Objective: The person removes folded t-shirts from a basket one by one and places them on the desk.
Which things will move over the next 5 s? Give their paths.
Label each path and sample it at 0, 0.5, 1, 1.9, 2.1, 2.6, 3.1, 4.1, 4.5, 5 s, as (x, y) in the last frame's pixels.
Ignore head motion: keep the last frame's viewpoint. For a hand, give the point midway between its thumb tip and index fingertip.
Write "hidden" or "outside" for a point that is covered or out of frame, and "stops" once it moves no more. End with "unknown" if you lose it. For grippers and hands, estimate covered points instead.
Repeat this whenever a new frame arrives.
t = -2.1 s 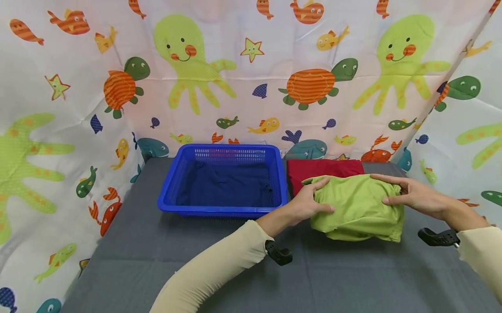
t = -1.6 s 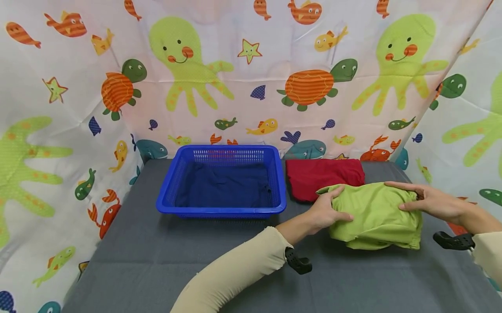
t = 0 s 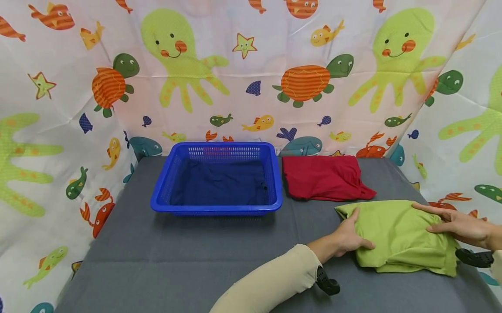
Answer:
left hand: (367, 224) (364, 228) (365, 230) (366, 229) (365, 228) (347, 223) (326, 225) (277, 205) (251, 190) (220, 172)
right hand: (416, 213) (412, 219) (415, 220) (415, 218) (417, 215) (429, 193) (392, 196) (320, 198) (294, 194) (270, 185)

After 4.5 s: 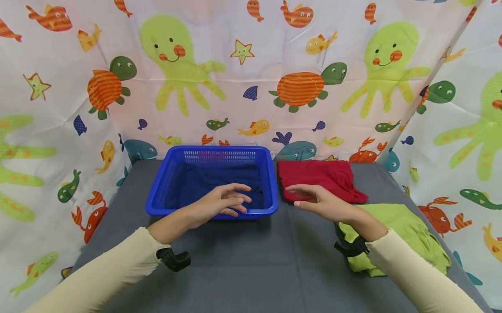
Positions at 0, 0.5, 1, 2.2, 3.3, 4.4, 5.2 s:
left hand: (249, 193) (217, 175) (198, 172) (191, 172) (200, 179) (200, 177) (196, 180)
right hand: (291, 197) (267, 188) (245, 180) (248, 173) (242, 174) (235, 179) (238, 180)

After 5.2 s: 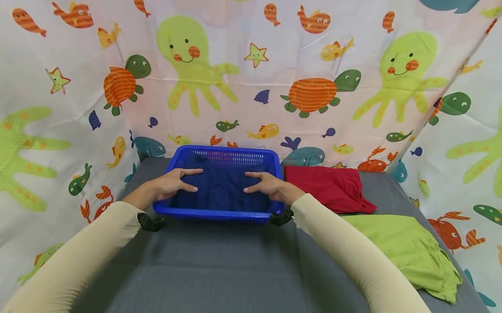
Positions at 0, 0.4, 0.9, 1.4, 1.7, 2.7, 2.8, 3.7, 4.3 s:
navy blue folded t-shirt: (220, 187) (221, 184) (219, 181) (223, 176) (225, 174) (256, 178) (260, 177) (292, 189) (313, 197)
left hand: (204, 180) (200, 176) (197, 171) (197, 162) (199, 160) (221, 165) (223, 166) (251, 177) (270, 185)
right hand: (246, 182) (249, 179) (254, 174) (260, 166) (264, 164) (296, 167) (300, 167) (330, 180) (348, 186)

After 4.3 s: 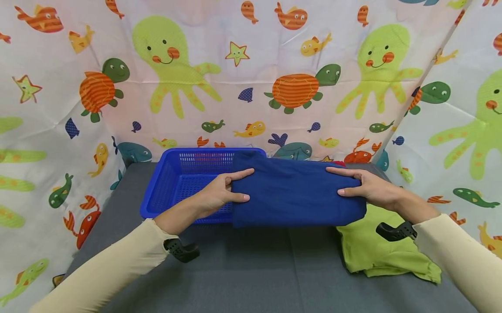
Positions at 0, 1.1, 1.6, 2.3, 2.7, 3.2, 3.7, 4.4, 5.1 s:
navy blue folded t-shirt: (298, 192) (332, 213) (342, 225) (341, 246) (329, 252) (324, 256) (322, 259) (317, 259) (317, 260)
left hand: (254, 183) (286, 203) (294, 218) (293, 241) (282, 246) (278, 254) (275, 255) (271, 255) (267, 252)
right hand: (332, 180) (364, 200) (373, 211) (370, 227) (361, 233) (358, 239) (357, 242) (352, 246) (360, 241)

